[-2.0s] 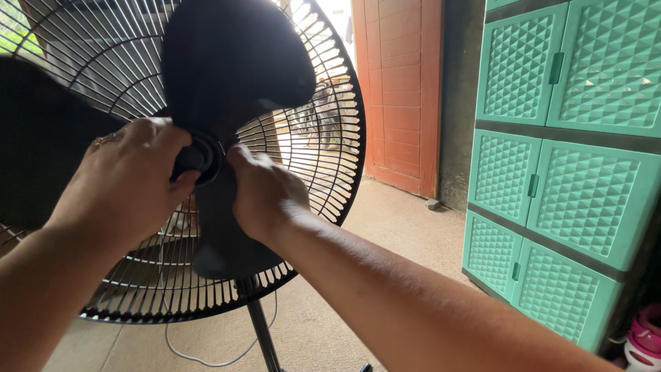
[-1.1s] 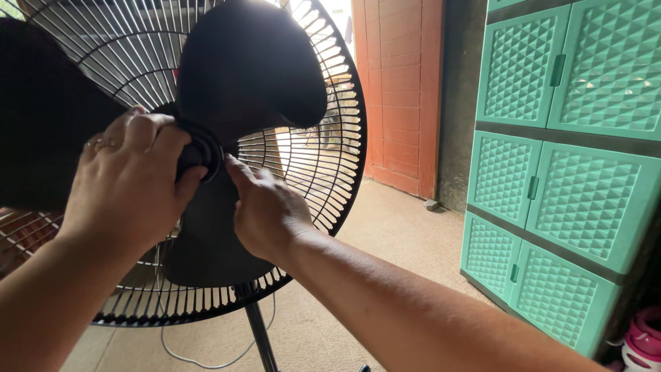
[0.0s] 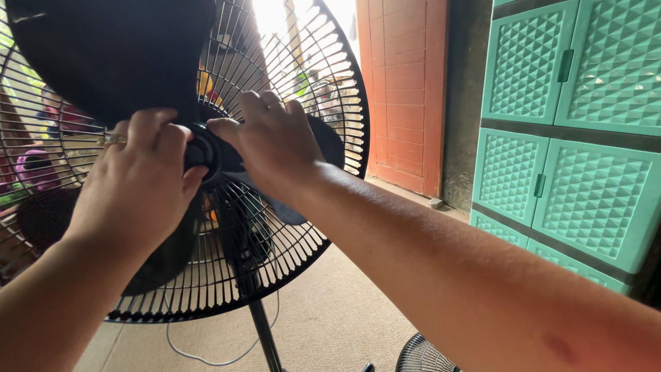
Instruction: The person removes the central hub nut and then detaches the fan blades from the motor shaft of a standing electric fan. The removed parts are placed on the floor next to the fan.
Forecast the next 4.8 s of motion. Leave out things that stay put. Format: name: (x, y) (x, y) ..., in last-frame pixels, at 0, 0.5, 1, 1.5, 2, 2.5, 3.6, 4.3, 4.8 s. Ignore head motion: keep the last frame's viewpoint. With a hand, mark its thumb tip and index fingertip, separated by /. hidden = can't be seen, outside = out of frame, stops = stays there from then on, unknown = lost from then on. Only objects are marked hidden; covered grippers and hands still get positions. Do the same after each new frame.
left hand: (200, 171)/(173, 140) (200, 171)/(176, 143) (189, 167)/(177, 147) (195, 170)/(170, 136) (194, 180)/(173, 137) (178, 148)/(170, 127) (192, 155)/(169, 127) (189, 162)/(153, 130) (204, 172)/(163, 143)
right hand: (243, 136)/(212, 126) (249, 151)/(220, 130) (261, 159)/(224, 135) (256, 158)/(227, 131) (203, 168)/(190, 133) (199, 174)/(204, 140) (207, 177)/(214, 144) (215, 163)/(227, 132) (247, 186)/(233, 157)

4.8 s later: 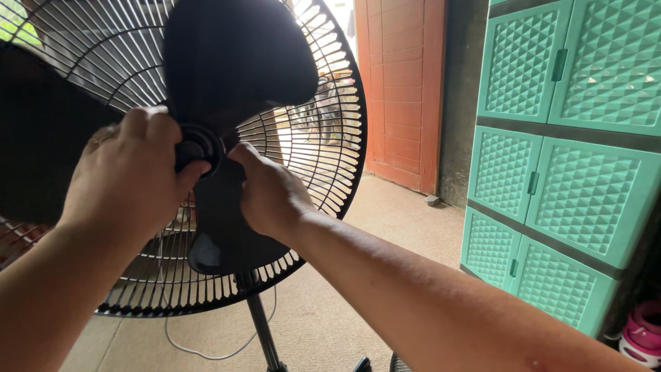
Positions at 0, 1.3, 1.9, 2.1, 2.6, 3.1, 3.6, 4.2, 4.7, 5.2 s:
black three-blade fan propeller: (200, 149) (197, 148) (196, 152) (193, 155) (189, 155) (188, 153) (187, 153) (185, 153) (188, 151) (189, 149)
left hand: (201, 169)/(161, 141) (187, 172)/(183, 141) (194, 175)/(168, 141) (192, 180)/(153, 150) (191, 173)/(157, 139) (180, 170)/(173, 144) (186, 170)/(166, 143) (187, 175)/(144, 131) (173, 168)/(152, 128) (177, 162)/(162, 121)
right hand: (243, 184)/(230, 155) (237, 119)/(191, 81) (231, 124)/(207, 118) (235, 136)/(209, 129) (226, 137)/(212, 135) (232, 151)/(216, 142) (241, 147)/(215, 133) (206, 164)/(177, 141) (196, 171)/(187, 139) (199, 170)/(184, 135)

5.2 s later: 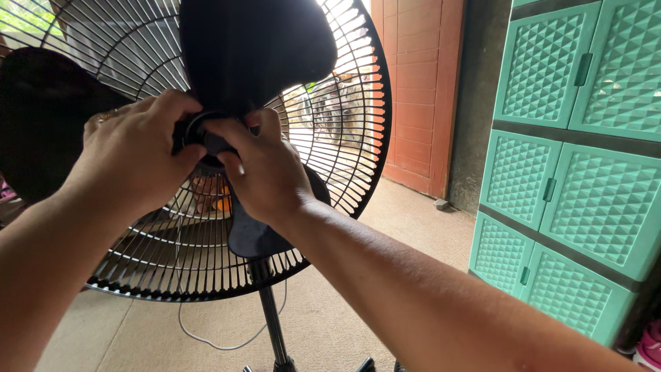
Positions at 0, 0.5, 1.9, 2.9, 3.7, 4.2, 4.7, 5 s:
left hand: (202, 150)/(190, 108) (210, 149)/(189, 114) (220, 155)/(196, 114) (214, 165)/(189, 133) (224, 161)/(184, 131) (215, 163)/(207, 130) (218, 160)/(194, 128) (206, 159)/(204, 128)
right hand: (224, 158)/(212, 123) (218, 159)/(225, 123) (268, 181)/(262, 159) (266, 123)/(230, 83) (261, 132)/(237, 119) (260, 141)/(242, 126) (270, 139)/(245, 122) (270, 157)/(247, 127)

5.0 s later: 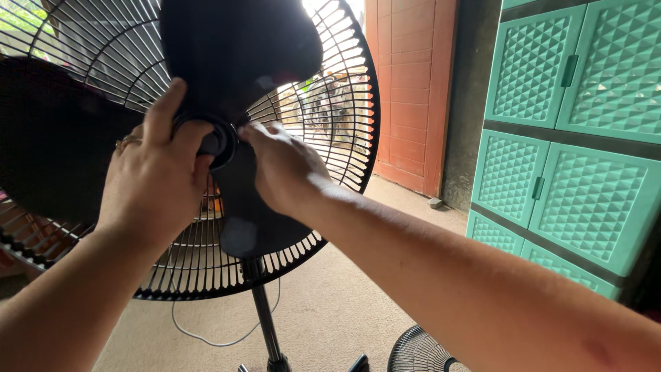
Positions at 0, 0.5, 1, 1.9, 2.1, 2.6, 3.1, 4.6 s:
left hand: (203, 160)/(201, 129) (206, 161)/(215, 135) (210, 163)/(218, 140) (209, 164)/(192, 142) (217, 163)/(185, 129) (204, 166)/(194, 128) (198, 160)/(173, 108) (218, 156)/(185, 125)
right hand: (266, 157)/(245, 128) (246, 89)/(200, 59) (224, 100)/(204, 86) (239, 126)/(225, 116) (245, 128)/(231, 119) (232, 148)/(210, 117) (220, 156)/(193, 131) (251, 184)/(254, 147)

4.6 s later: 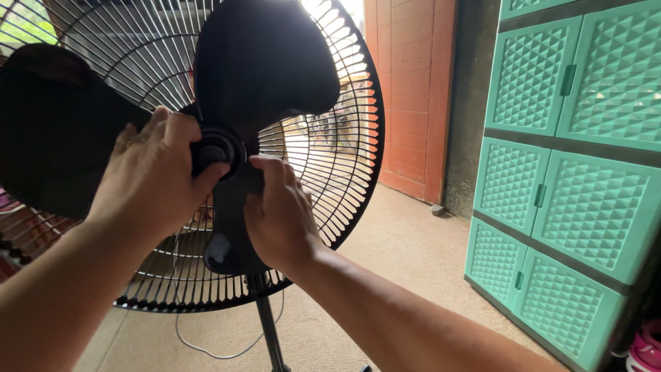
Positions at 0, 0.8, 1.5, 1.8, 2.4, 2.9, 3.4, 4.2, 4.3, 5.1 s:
round black hub nut: (211, 156) (209, 154) (205, 162) (200, 163) (203, 164) (207, 167) (215, 170) (213, 162) (214, 166) (209, 170)
left hand: (218, 168)/(187, 137) (217, 169)/(205, 134) (214, 179)/(189, 145) (215, 174)/(181, 147) (217, 178)/(178, 144) (218, 180)/(206, 146) (207, 167)/(223, 157) (205, 167)/(207, 153) (210, 169)/(211, 153) (205, 175)/(209, 152)
right hand: (251, 195)/(254, 158) (263, 187)/(247, 159) (287, 199)/(285, 192) (287, 200)/(290, 199) (284, 207)/(283, 206) (269, 201)/(281, 182) (219, 178)/(224, 143) (218, 176)/(228, 155) (218, 175)/(229, 156) (220, 176)/(228, 162)

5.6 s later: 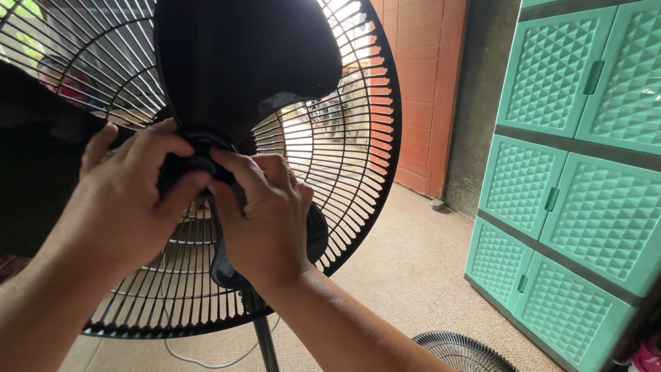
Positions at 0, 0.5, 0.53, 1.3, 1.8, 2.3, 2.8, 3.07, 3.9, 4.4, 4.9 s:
round black hub nut: (195, 167) (201, 166) (201, 166) (203, 162) (201, 161) (198, 163) (201, 162) (202, 163) (199, 167) (210, 162) (207, 165)
left hand: (197, 178)/(176, 149) (201, 183)/(189, 148) (202, 183)/(191, 147) (211, 178)/(190, 143) (201, 178)/(199, 150) (196, 181)/(196, 151) (202, 183)/(200, 152) (209, 179)/(196, 150) (206, 186)/(184, 146) (192, 155)/(181, 107) (199, 151)/(191, 120)
right hand: (216, 188)/(215, 154) (240, 190)/(224, 156) (242, 191)/(226, 157) (238, 199)/(239, 188) (239, 200)/(236, 189) (240, 198)/(237, 188) (240, 197)/(241, 190) (238, 198)/(240, 189) (224, 189)/(215, 139) (211, 184)/(220, 147) (202, 182)/(216, 146)

